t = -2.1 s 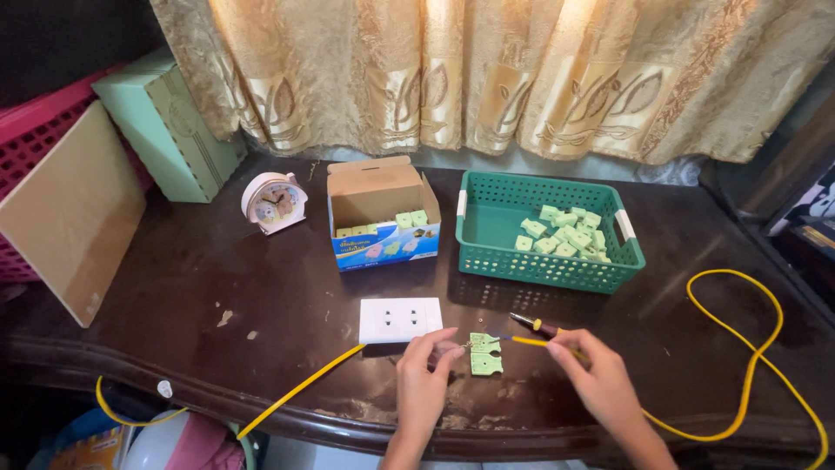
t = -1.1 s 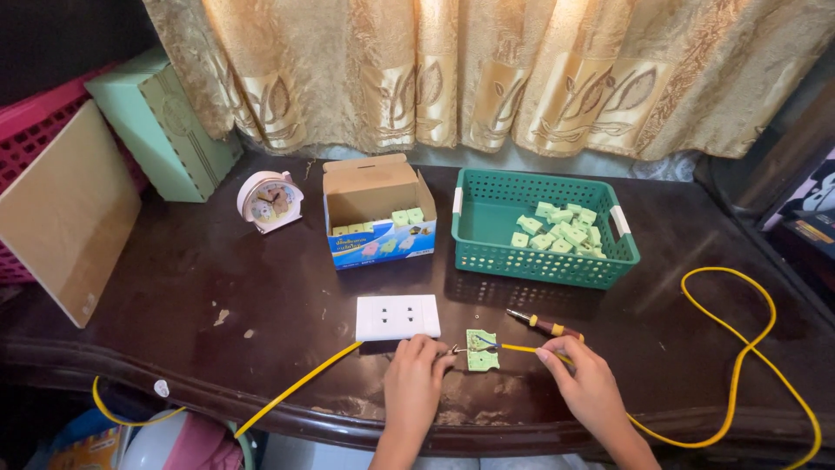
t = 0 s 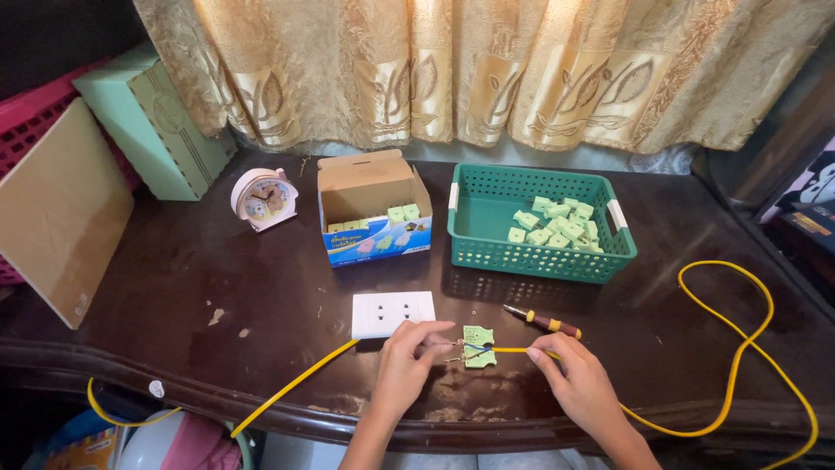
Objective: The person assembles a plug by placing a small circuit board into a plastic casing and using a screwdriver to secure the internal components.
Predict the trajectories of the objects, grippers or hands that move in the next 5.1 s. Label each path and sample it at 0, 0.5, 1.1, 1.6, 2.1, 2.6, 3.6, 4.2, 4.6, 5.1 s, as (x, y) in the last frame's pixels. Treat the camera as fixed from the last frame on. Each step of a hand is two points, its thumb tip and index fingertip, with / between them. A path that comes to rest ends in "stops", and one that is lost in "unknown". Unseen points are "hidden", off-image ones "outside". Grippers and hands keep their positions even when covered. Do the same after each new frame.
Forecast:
green plug casing cover: (480, 358) (480, 358) (480, 358) (480, 358) (480, 358) (480, 358) (480, 358) (480, 358) (480, 358) (476, 382)
left hand: (444, 347)/(452, 328) (449, 351)/(460, 331) (457, 335)/(465, 332) (450, 332)/(465, 335) (446, 338)/(460, 338) (464, 349)/(462, 337) (439, 340)/(449, 349) (455, 346)/(464, 331) (461, 349)/(467, 338) (473, 392)/(460, 382)

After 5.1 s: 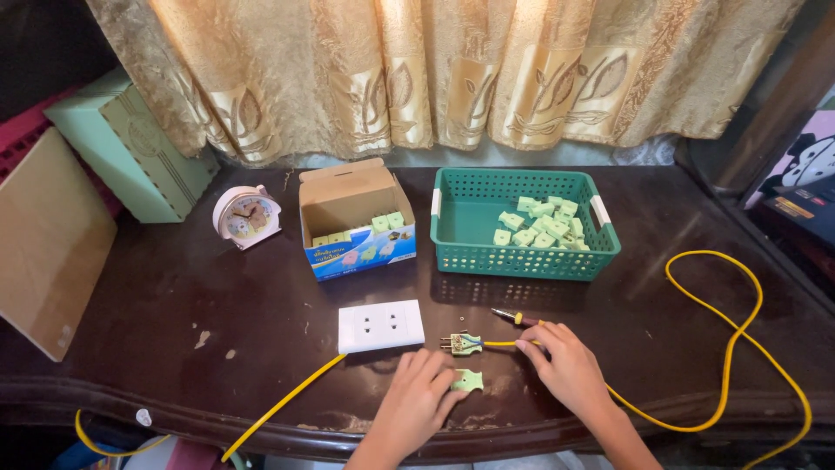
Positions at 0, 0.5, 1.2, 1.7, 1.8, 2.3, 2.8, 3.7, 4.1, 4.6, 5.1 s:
yellow cable: (723, 405) (723, 405) (722, 403) (744, 413) (751, 416) (751, 416) (720, 403) (696, 384) (688, 376) stops
green plug casing base: (466, 343) (466, 343) (470, 347) (480, 343) (489, 334) (493, 326) (478, 319) (445, 316) (434, 315) stops
green plug casing cover: (467, 380) (473, 379) (470, 343) (481, 339) (491, 330) (494, 323) (479, 316) (449, 313) (437, 314) (441, 314) (434, 318)
left hand: (468, 390)/(455, 381) (472, 389)/(471, 365) (463, 350)/(465, 335) (456, 341)/(461, 324) (438, 336)/(457, 311) (441, 330)/(440, 333) (475, 324)/(471, 327) (456, 328)/(451, 315) (439, 325)/(439, 316) stops
right hand: (521, 344)/(523, 349) (521, 343)/(524, 349) (517, 345)/(520, 343) (482, 351)/(487, 347) (493, 344)/(498, 339) (498, 338)/(501, 333) (485, 331)/(473, 325) (459, 353)/(449, 316) (465, 330)/(468, 325) (471, 326)/(476, 325) (453, 322)/(461, 319)

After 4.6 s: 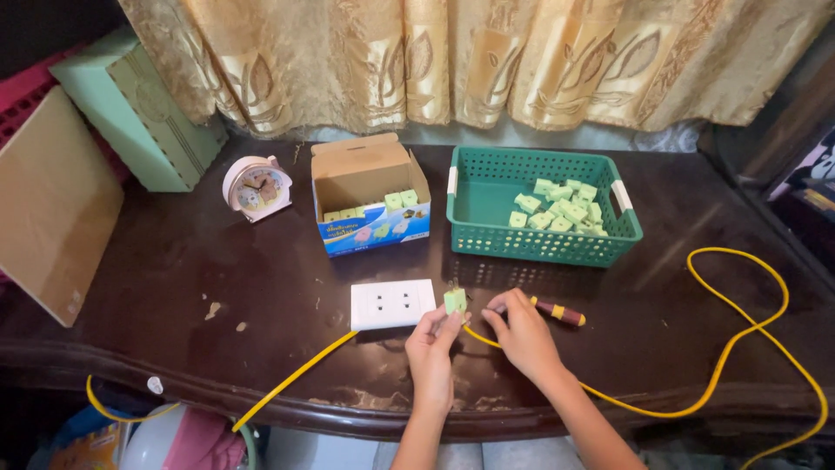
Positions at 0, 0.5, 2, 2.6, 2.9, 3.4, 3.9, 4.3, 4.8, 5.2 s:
red and yellow screwdriver: (551, 309) (551, 309) (551, 309) (539, 310) (499, 331) (494, 330) (501, 332) stops
left hand: (457, 316)/(455, 304) (452, 318)/(450, 306) (443, 315)/(453, 320) (445, 320)/(449, 312) (448, 321)/(451, 312) (450, 321)/(454, 312) (457, 325)/(458, 312) (459, 324)/(460, 313) stops
right hand: (485, 314)/(490, 314) (466, 310)/(474, 307) (463, 318)/(459, 312) (535, 317)/(534, 310) (482, 338)/(491, 310) (480, 328)/(493, 333) (474, 353)/(493, 324) (491, 313)/(506, 340) (487, 338)/(508, 329) (487, 316)/(500, 318)

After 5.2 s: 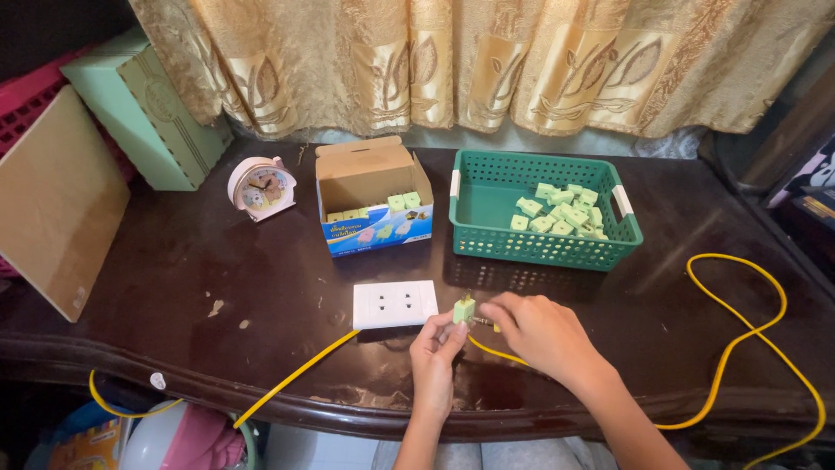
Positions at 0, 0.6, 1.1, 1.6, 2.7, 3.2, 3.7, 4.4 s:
red and yellow screwdriver: (501, 328) (500, 328) (504, 328) (496, 328) (500, 331) (501, 340) (494, 353) (479, 346)
right hand: (486, 316)/(500, 318) (490, 315)/(506, 337) (488, 340)/(508, 331) (486, 319)/(499, 322) (486, 330)/(505, 339) (483, 345)/(504, 344) (484, 325)/(483, 356) (482, 336)/(478, 367)

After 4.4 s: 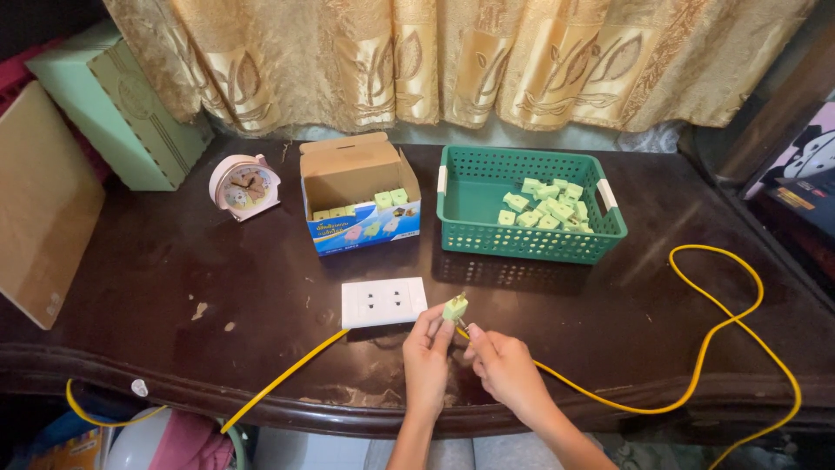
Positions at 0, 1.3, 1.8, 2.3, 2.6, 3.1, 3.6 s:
red and yellow screwdriver: (471, 339) (527, 289) (535, 297) stops
yellow cable: (698, 368) (691, 365) (698, 369) (660, 334) (644, 319) (639, 331) (641, 332)
green plug casing base: (454, 308) (438, 315) (439, 313) (409, 290) (404, 288) (400, 287) (396, 292)
green plug casing cover: (457, 309) (441, 312) (442, 311) (410, 289) (406, 287) (401, 287) (397, 292)
left hand: (452, 321)/(454, 306) (433, 317)/(435, 300) (447, 319)/(429, 291) (408, 309)/(386, 272) (412, 322)/(340, 286) (410, 326)/(344, 288) (402, 325)/(344, 292)
right hand: (473, 329)/(470, 360) (519, 289)/(525, 284) (473, 334)/(465, 342) (420, 291)/(421, 279) (400, 293)/(406, 292) (397, 297)/(402, 291) (393, 302)/(396, 289)

